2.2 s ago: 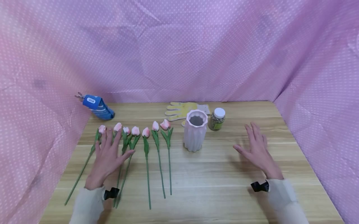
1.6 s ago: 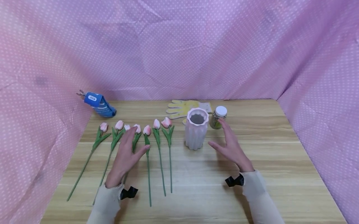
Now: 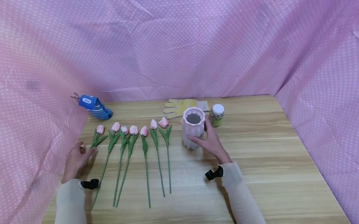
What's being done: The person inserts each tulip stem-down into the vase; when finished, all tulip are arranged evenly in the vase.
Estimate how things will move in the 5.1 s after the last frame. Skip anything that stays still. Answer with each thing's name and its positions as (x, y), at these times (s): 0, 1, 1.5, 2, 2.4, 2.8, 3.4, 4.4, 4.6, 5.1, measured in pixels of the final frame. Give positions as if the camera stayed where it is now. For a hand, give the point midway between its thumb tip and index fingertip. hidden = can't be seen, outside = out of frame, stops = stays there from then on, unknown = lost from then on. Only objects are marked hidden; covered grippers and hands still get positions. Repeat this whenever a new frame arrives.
pink artificial tulip: (87, 157) (88, 157) (90, 156) (89, 157) (91, 156) (95, 153) (99, 149) (103, 142) (104, 140) (107, 136)
left hand: (83, 146) (85, 157) (87, 158) (85, 157) (87, 154) (88, 150) (92, 148) (98, 142) (98, 140) (100, 135)

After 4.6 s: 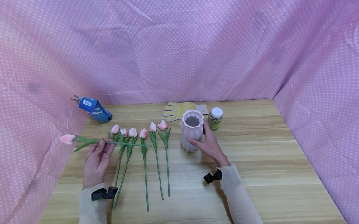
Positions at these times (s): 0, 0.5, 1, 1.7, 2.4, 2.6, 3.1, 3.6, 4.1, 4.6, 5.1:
pink artificial tulip: (104, 142) (107, 138) (110, 130) (122, 115) (139, 104) (145, 103) (156, 100) (171, 94) (183, 94) (192, 98) (198, 107)
left hand: (98, 142) (100, 137) (103, 129) (118, 113) (138, 102) (142, 101) (156, 98) (174, 93) (185, 92) (193, 96) (198, 105)

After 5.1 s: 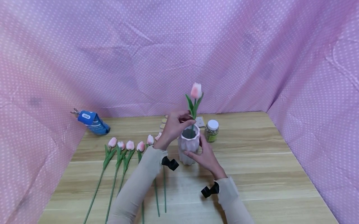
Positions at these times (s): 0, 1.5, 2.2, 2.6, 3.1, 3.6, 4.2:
pink artificial tulip: (194, 119) (194, 129) stops
left hand: (194, 118) (133, 109) (90, 128) (79, 141) (90, 157) (95, 164) (100, 169)

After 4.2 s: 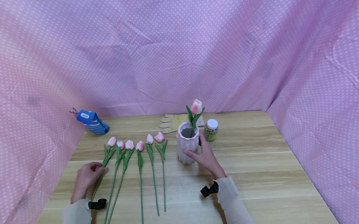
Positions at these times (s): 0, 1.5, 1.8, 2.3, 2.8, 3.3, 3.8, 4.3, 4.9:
pale pink and white artificial tulip: (102, 174) (99, 174) (96, 173) (92, 167) (90, 162) (87, 158) (85, 155) (86, 150) (89, 144)
left hand: (100, 168) (98, 172) (93, 168) (88, 162) (83, 159) (79, 157) (77, 154) (76, 149) (80, 143)

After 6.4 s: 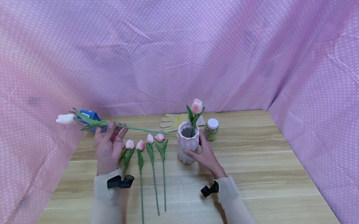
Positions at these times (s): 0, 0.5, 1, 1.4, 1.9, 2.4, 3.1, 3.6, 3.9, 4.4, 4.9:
pale pink and white artificial tulip: (115, 126) (128, 120) (135, 116) (143, 115) (155, 112) (163, 109) (178, 115) (187, 126) stops
left hand: (107, 123) (121, 117) (129, 112) (138, 111) (151, 108) (161, 105) (177, 113) (184, 121) (174, 120) (139, 121) (113, 136)

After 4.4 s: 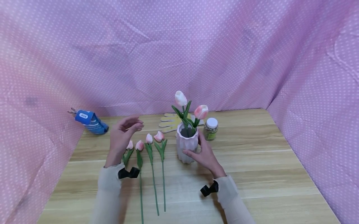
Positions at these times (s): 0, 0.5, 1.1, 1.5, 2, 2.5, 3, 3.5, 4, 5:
pink artificial tulip: (114, 177) (114, 177) (114, 177) (114, 177) (114, 177) (113, 179) (112, 179) (109, 178) (107, 177) (102, 171)
left hand: (137, 121) (112, 136) (100, 157) (104, 168) (108, 177) (110, 183) (109, 184) (106, 181) (107, 177) (101, 171)

